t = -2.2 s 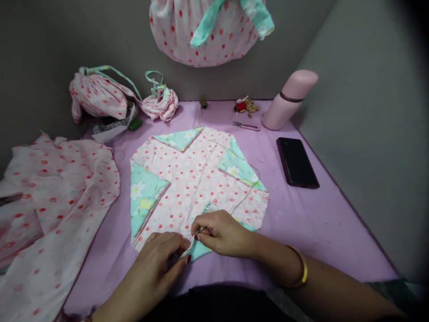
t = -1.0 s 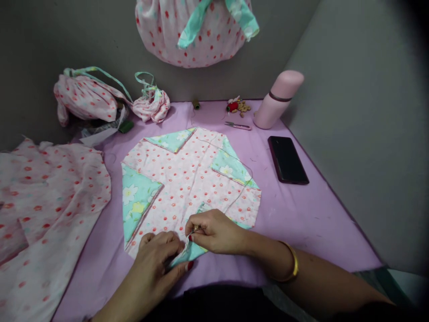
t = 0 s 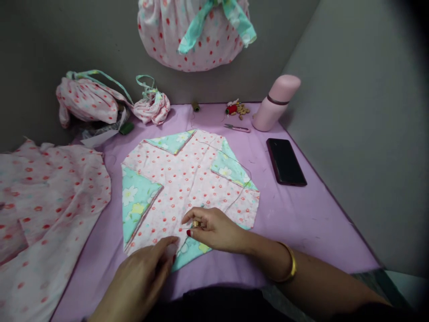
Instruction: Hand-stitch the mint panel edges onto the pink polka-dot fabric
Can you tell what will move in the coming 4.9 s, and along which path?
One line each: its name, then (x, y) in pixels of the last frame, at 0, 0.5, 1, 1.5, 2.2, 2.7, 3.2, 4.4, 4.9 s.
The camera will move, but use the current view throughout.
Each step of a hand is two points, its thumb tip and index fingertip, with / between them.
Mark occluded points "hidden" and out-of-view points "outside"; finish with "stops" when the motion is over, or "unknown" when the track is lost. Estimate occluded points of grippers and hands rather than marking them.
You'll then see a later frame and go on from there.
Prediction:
sewing needle with thread: (187, 225) (187, 226) (202, 235) (203, 233) (204, 231) (195, 246) stops
left hand: (176, 257)/(183, 242) (175, 258)/(177, 254) (172, 256)/(184, 240) (173, 298)/(185, 298) (185, 256)/(180, 247) (187, 251)/(185, 245) stops
right hand: (191, 232)/(184, 227) (190, 233)/(184, 230) (205, 238)/(202, 237) (210, 247)/(210, 255) (209, 237)/(204, 243) (199, 245)/(197, 252) (202, 245)/(197, 254) (204, 245)/(200, 254) (206, 243)/(202, 254)

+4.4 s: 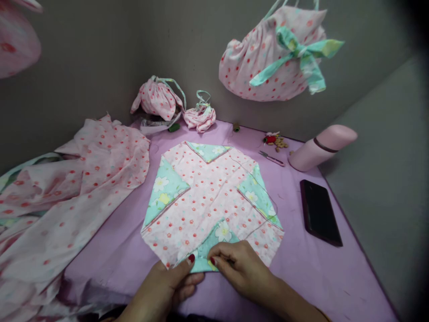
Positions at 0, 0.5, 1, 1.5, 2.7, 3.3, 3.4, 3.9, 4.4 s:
left hand: (197, 256)/(194, 251) (200, 258)/(194, 252) (201, 257)/(195, 249) (200, 257)/(194, 249) (200, 257)/(199, 257) (201, 257)/(200, 255) (201, 259)/(199, 257) (200, 260)/(199, 255) (202, 258)/(201, 259)
right hand: (216, 260)/(210, 268) (219, 259)/(212, 268) (218, 260)/(212, 269) (219, 259)/(211, 267) (212, 257)/(209, 266) (213, 257)/(209, 264) (214, 255)/(211, 264) (211, 255)/(211, 264) (210, 254)/(213, 264)

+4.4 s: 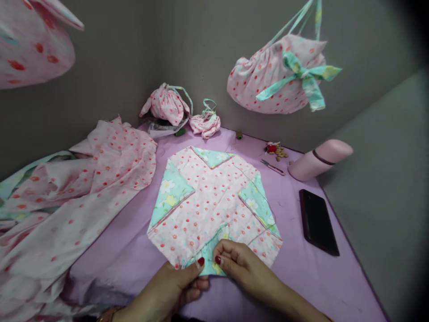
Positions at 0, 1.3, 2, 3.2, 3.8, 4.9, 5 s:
sewing needle with thread: (212, 260) (206, 261) (222, 272) (237, 222) (243, 209) (202, 261) (201, 260)
right hand: (215, 258)/(218, 267) (209, 260)/(205, 264) (224, 263)/(219, 274) (240, 220)/(238, 224) (248, 211)/(245, 213) (211, 261)/(205, 273) (211, 261)/(206, 275)

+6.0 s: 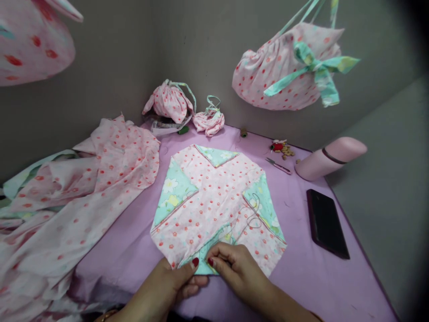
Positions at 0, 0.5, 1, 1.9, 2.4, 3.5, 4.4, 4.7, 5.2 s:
sewing needle with thread: (205, 260) (204, 262) (203, 261) (202, 260) hidden (231, 220) (272, 195) (286, 190) (290, 189)
left hand: (201, 260)/(204, 255) (202, 259)/(204, 250) (209, 256)/(210, 255) (204, 257)/(205, 258) (205, 253)/(206, 255) (200, 256)/(196, 252) stops
right hand: (212, 259)/(208, 268) (211, 268)/(204, 264) (202, 269)/(198, 265) (211, 268)/(203, 264) (202, 263)/(196, 264) (238, 218)/(242, 213) (275, 195)/(271, 196) (289, 191)/(287, 191) (286, 190)/(286, 186)

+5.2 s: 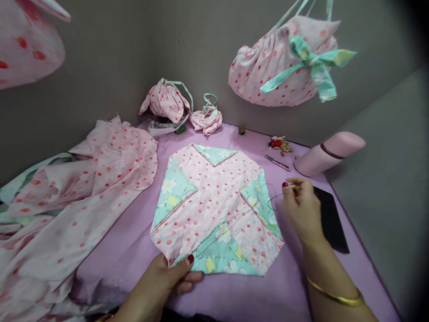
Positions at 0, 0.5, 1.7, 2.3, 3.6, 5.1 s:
sewing needle with thread: (288, 186) (199, 260) (196, 259) (198, 259) hidden (260, 191)
left hand: (198, 254)/(195, 250) (197, 255)/(197, 253) (194, 257)/(196, 254) (194, 253)/(198, 259) (200, 259)/(198, 269) (192, 255)/(193, 251)
right hand: (285, 186)/(284, 183) (206, 261)/(198, 270) (206, 262)/(199, 271) (206, 260)/(197, 267) (191, 273)/(186, 281) (264, 190)/(259, 191)

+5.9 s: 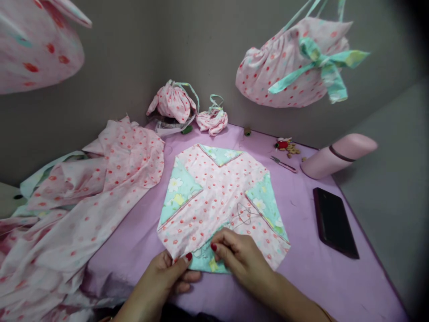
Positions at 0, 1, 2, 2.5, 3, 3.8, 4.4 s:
sewing needle with thread: (211, 246) (198, 257) (198, 257) (199, 258) (198, 257) (183, 263) (334, 179)
left hand: (198, 254)/(196, 254) (197, 256)/(197, 257) (197, 255)/(199, 255) (197, 256)/(201, 259) (198, 254)/(203, 256) (201, 257)/(207, 262) (196, 258)/(199, 258)
right hand: (217, 242)/(215, 251) (211, 263)/(194, 264) (209, 262)/(198, 266) (209, 261)/(202, 268) (209, 268)/(201, 261) (190, 272)/(181, 278) (338, 183)/(346, 181)

